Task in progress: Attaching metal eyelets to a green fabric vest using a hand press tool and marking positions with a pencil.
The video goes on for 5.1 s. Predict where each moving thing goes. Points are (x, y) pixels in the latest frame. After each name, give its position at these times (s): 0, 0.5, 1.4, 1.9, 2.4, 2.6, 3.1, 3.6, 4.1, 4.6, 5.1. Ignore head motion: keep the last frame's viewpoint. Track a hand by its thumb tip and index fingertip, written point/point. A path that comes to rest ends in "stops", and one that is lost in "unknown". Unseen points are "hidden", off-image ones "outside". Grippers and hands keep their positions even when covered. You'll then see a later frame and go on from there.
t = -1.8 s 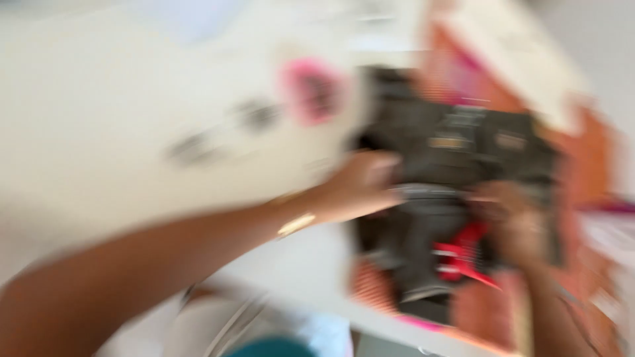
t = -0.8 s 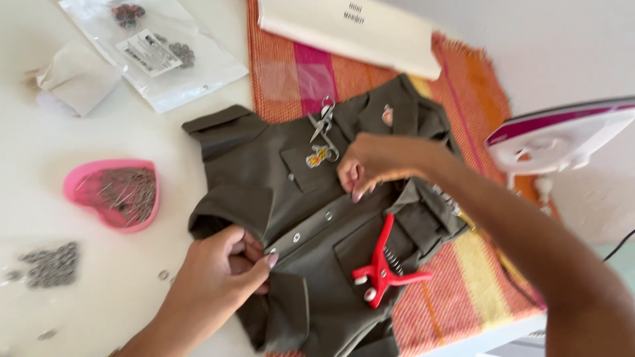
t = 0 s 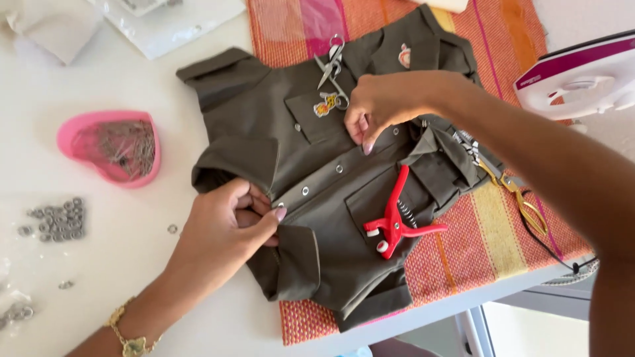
olive green vest: (337, 164) (342, 165) (340, 156) (336, 160) (338, 164) (346, 168) (352, 176) (355, 149) (360, 138) (359, 137) (361, 132)
left hand: (283, 212)/(269, 220) (285, 213)/(270, 220) (286, 221)/(277, 225) (287, 221)/(278, 226) (282, 215)/(272, 224) (283, 215)/(272, 224) (283, 214)/(271, 221) (291, 220)/(283, 224) (289, 240)/(282, 232) (289, 245)/(284, 233) (296, 227)/(293, 226)
right hand: (367, 153)/(369, 147) (368, 153)/(369, 133) (342, 175)/(342, 170) (345, 176)/(343, 164) (342, 152)/(335, 157) (341, 147)/(331, 156) (332, 178)/(326, 169) (319, 195)/(328, 195) (325, 181)/(332, 183) (324, 179)/(327, 184) (310, 179)/(322, 176)

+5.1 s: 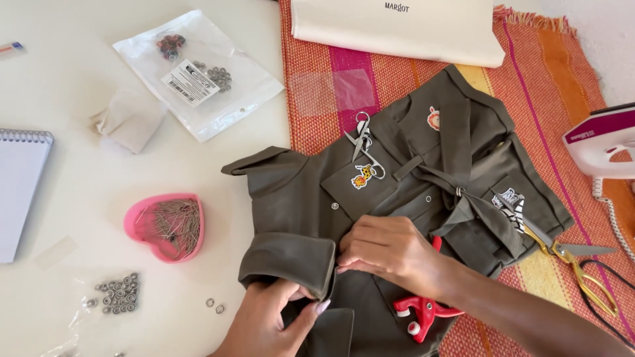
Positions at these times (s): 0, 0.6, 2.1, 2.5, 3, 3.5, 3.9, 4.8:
olive green vest: (387, 213) (390, 232) (383, 277) (376, 273) (382, 247) (368, 218) (362, 214) (362, 214)
left hand: (321, 304)/(319, 300) (308, 298)/(296, 283) (311, 296)/(302, 296) (309, 290)/(307, 302) (315, 302)/(306, 315) (318, 309)/(317, 308) (303, 307)/(312, 309) (292, 305)/(310, 307)
right hand: (334, 266)/(346, 263) (339, 304)/(336, 290) (399, 292)/(384, 237) (358, 329)/(327, 272) (328, 312)/(317, 287) (310, 292)/(323, 291) stops

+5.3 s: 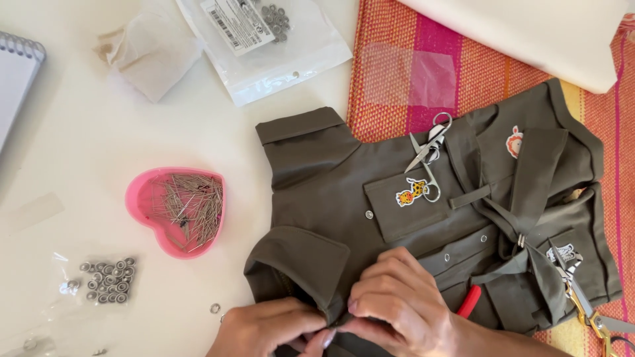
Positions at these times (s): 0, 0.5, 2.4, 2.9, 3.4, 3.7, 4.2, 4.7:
olive green vest: (422, 246) (437, 250) (458, 337) (450, 283) (445, 254) (426, 254) (434, 252) (426, 235)
black pencil with green end: outside outside outside outside outside (113, 281) (540, 309) (480, 319)
left hand: (330, 328)/(329, 330) (332, 331)/(328, 331) outside unknown
right hand: (340, 326)/(355, 306) (340, 336)/(358, 310) (143, 254)/(84, 284) outside outside unknown

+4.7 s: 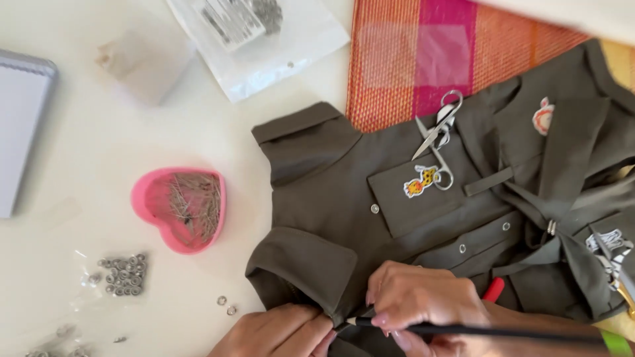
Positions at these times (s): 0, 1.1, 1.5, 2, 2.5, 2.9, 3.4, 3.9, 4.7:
black pencil with green end: (486, 332) (407, 339) (412, 339) (414, 348) (412, 349) (416, 344) (454, 351) (418, 348) (457, 349)
left hand: (324, 325)/(328, 317) (322, 314)/(324, 317) (324, 311)/(328, 314) (334, 311)/(323, 323) (332, 310)/(327, 324) (332, 312)/(327, 326) (330, 310)/(328, 324) (328, 312)/(324, 325) (328, 314)/(308, 327)
right hand: (390, 329)/(381, 328) (368, 339)/(375, 332) (364, 336)/(373, 330) (365, 336)/(373, 330) (362, 334)/(367, 328) (361, 331)/(380, 331) (385, 336)/(396, 323) (349, 317)/(359, 306) (400, 342)/(382, 296)

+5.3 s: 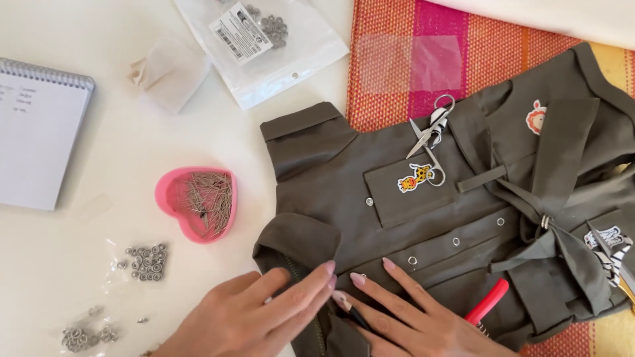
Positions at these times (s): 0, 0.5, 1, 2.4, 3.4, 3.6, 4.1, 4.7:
olive green vest: (435, 233) (432, 229) (430, 232) (438, 239) (413, 246) (409, 243) (429, 243) (402, 252)
black pencil with green end: (361, 319) (360, 325) (390, 296) (473, 255) hidden hidden hidden (471, 270)
small metal eyelet: (142, 319) (142, 319) (142, 319) (142, 319) (142, 319) (142, 319) (236, 294) (383, 254)
left hand: (298, 308)/(325, 280) (299, 310)/(322, 286) (289, 293)/(304, 287) (333, 291)/(326, 317) (318, 306)/(308, 331) (318, 304)/(323, 324) (328, 319)/(339, 333) (329, 291)/(314, 319)
right hand: (364, 350)/(355, 326) (354, 336)/(338, 307) (352, 304)/(361, 284) (460, 248)/(442, 244) (210, 335)/(227, 339) (143, 314)/(149, 315) (128, 311)/(126, 311) (388, 256)/(386, 242)

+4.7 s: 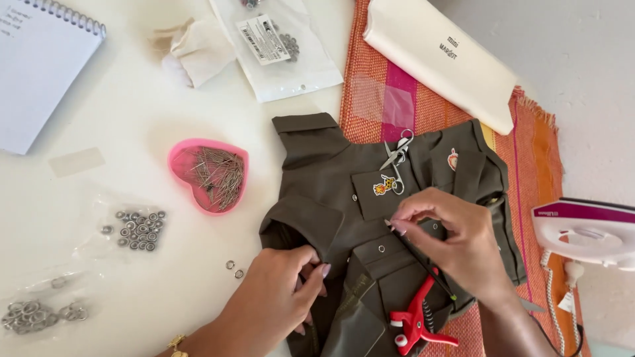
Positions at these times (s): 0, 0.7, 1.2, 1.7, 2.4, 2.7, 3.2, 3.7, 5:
olive green vest: (392, 233) (398, 230) (427, 238) (423, 234) (422, 236) (424, 237) (401, 246) (397, 251) (398, 252)
small metal eyelet: (391, 226) (381, 229) (377, 274) (401, 261) (394, 283) (393, 285) (346, 271) (347, 257) (338, 258)
left hand: (326, 269)/(312, 294) (323, 280)/(317, 282) (347, 265)/(342, 265) (331, 266)/(324, 273) (334, 263)/(338, 264) (345, 260)/(341, 258) (329, 244)/(328, 250) (330, 255)/(332, 260) (334, 251)/(338, 250)
right hand: (391, 230)/(392, 218) (384, 236)/(385, 228) (385, 276)/(384, 274) (402, 271)/(403, 264) (396, 283)/(398, 282) (396, 290)/(396, 283) (352, 269)/(353, 270) (350, 260)/(353, 259) (339, 260)/(344, 259)

